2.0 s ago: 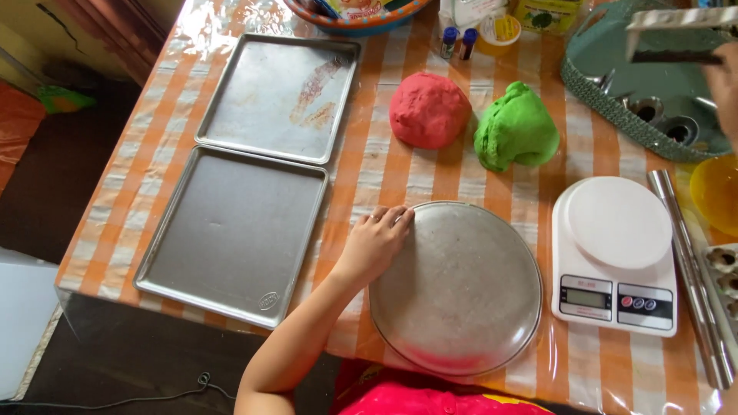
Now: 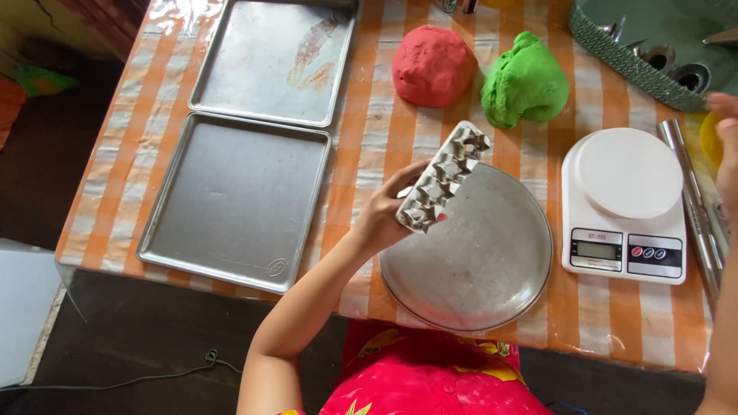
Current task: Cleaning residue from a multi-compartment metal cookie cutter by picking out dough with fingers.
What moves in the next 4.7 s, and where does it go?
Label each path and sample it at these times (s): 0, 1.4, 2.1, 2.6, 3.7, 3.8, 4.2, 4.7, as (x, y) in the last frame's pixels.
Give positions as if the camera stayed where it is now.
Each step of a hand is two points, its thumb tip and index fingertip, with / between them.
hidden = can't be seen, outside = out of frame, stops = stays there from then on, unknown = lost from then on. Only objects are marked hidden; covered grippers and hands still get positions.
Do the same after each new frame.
metal star cookie cutter with black handle: (444, 178) (450, 192) (448, 175) (455, 171) (463, 165) (457, 160) (460, 184) (493, 223)
left hand: (442, 219)/(437, 203) (435, 221)/(430, 205) (431, 193)/(433, 162) (463, 224)/(461, 208) (451, 219)/(455, 211) (451, 215)/(450, 209) (452, 206)/(454, 205) (451, 214)/(466, 219)

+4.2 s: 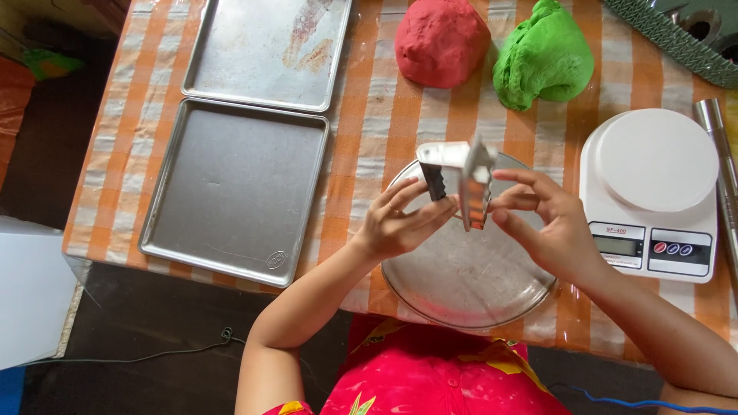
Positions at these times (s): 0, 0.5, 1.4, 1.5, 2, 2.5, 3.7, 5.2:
metal star cookie cutter with black handle: (464, 182) (499, 226) (426, 209) (415, 203) (407, 175) (426, 198) (451, 198) (463, 207)
left hand: (454, 206)/(456, 205) (452, 214)/(469, 221) (428, 220)/(414, 203) (422, 214)/(410, 200) (413, 186)/(411, 174) (428, 207)/(422, 197) (443, 228)/(440, 202) (432, 204)/(449, 211)
right hand: (491, 216)/(496, 176) (495, 226)/(484, 183) (618, 130)/(634, 113) outside outside (691, 134)/(689, 96) (479, 235)/(491, 216) (480, 222)/(497, 206)

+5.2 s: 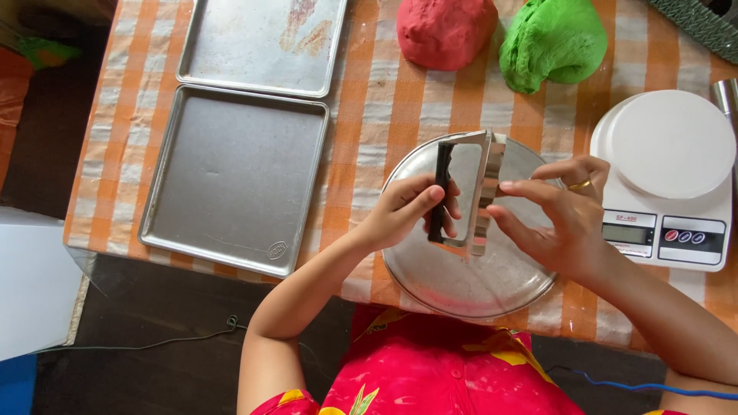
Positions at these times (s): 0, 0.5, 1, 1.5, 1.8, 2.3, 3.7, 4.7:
metal star cookie cutter with black handle: (470, 191) (439, 161) (440, 178) (457, 195) (461, 200) (463, 205) (442, 151) (419, 140)
left hand: (438, 188)/(455, 196) (410, 160)/(424, 179) (414, 169)/(434, 178) (427, 181)/(445, 194) (431, 181)/(445, 198) (437, 184)/(450, 203) (409, 146)/(432, 142) (391, 144)/(411, 149)
right hand: (487, 207)/(506, 190) (545, 182)/(558, 142) (531, 195)/(546, 179) (478, 225)/(483, 209) (489, 214)/(488, 213) (488, 226)/(487, 219) (711, 101)/(692, 79) (444, 225)/(454, 192)

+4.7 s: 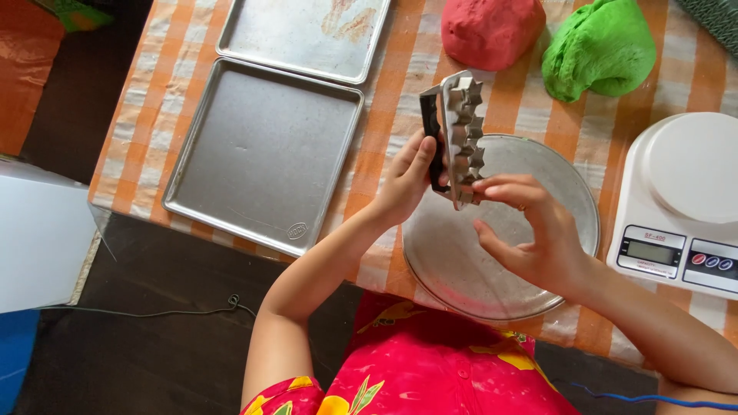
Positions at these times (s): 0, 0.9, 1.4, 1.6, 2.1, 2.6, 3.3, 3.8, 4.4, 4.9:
metal star cookie cutter with black handle: (457, 139) (478, 150) (492, 174) (487, 179) (453, 221) (485, 180) (470, 126) (435, 147) (456, 193) (461, 178)
left hand: (429, 140)/(447, 148) (448, 143)/(467, 139) (468, 187)/(475, 170) (460, 189)/(475, 172) (456, 169)/(465, 205) (457, 181)/(459, 184) (433, 176)/(449, 162) (443, 175)/(417, 131) (454, 206)/(431, 197) (465, 182)/(466, 155)
right hand: (474, 226)/(490, 193) (501, 205)/(539, 177) (505, 210)/(591, 162) (503, 218)/(556, 223) (512, 235)/(519, 242) (520, 210)/(604, 148) (499, 202)/(531, 193) (515, 204)/(566, 130) (499, 230)/(510, 158) (489, 219)/(485, 212)

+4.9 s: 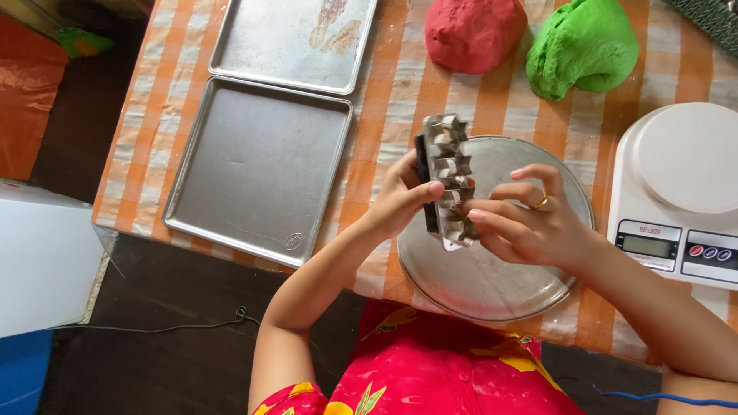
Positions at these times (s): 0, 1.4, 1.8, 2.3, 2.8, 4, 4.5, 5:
metal star cookie cutter with black handle: (445, 181) (455, 184) (474, 175) (481, 193) (469, 184) (452, 161) (461, 194) (447, 180)
left hand: (449, 185)/(450, 158) (444, 178)/(468, 167) (453, 193)/(459, 183) (445, 183)/(465, 182) (446, 192)/(452, 176) (419, 172)/(437, 153) (431, 176)/(462, 172) (421, 165)/(442, 170)
right hand: (476, 220)/(468, 214) (480, 208)/(457, 206) (490, 198)/(527, 164) (489, 195)/(514, 173) (516, 169)/(519, 137) (507, 200)/(539, 161) (489, 211)/(477, 212) (476, 277)/(498, 232)

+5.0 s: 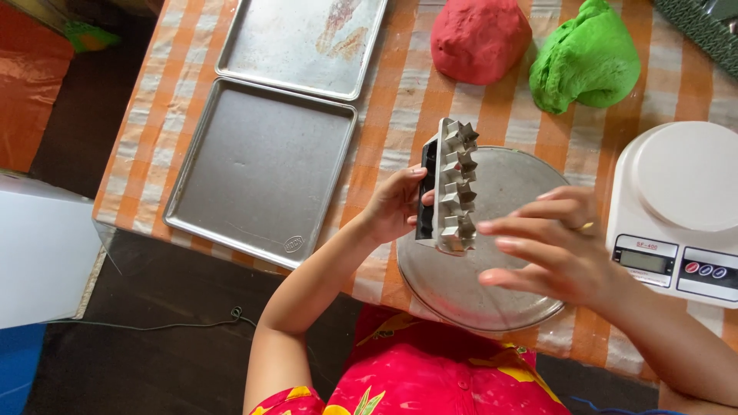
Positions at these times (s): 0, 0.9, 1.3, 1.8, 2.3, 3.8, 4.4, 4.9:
metal star cookie cutter with black handle: (451, 187) (451, 172) (455, 176) (470, 198) (484, 204) (461, 163) (477, 167) (492, 187)
left hand: (426, 171)/(446, 177) (425, 171)/(442, 158) (428, 168)/(445, 150) (448, 236)/(451, 214) (461, 217)/(449, 223) (440, 176)/(442, 169) (467, 173)/(452, 177) (481, 196)/(450, 202)
right hand: (478, 285)/(502, 241) (471, 238)/(485, 207) (475, 240)/(481, 226) (506, 189)/(529, 151) (523, 195)/(525, 160) unknown

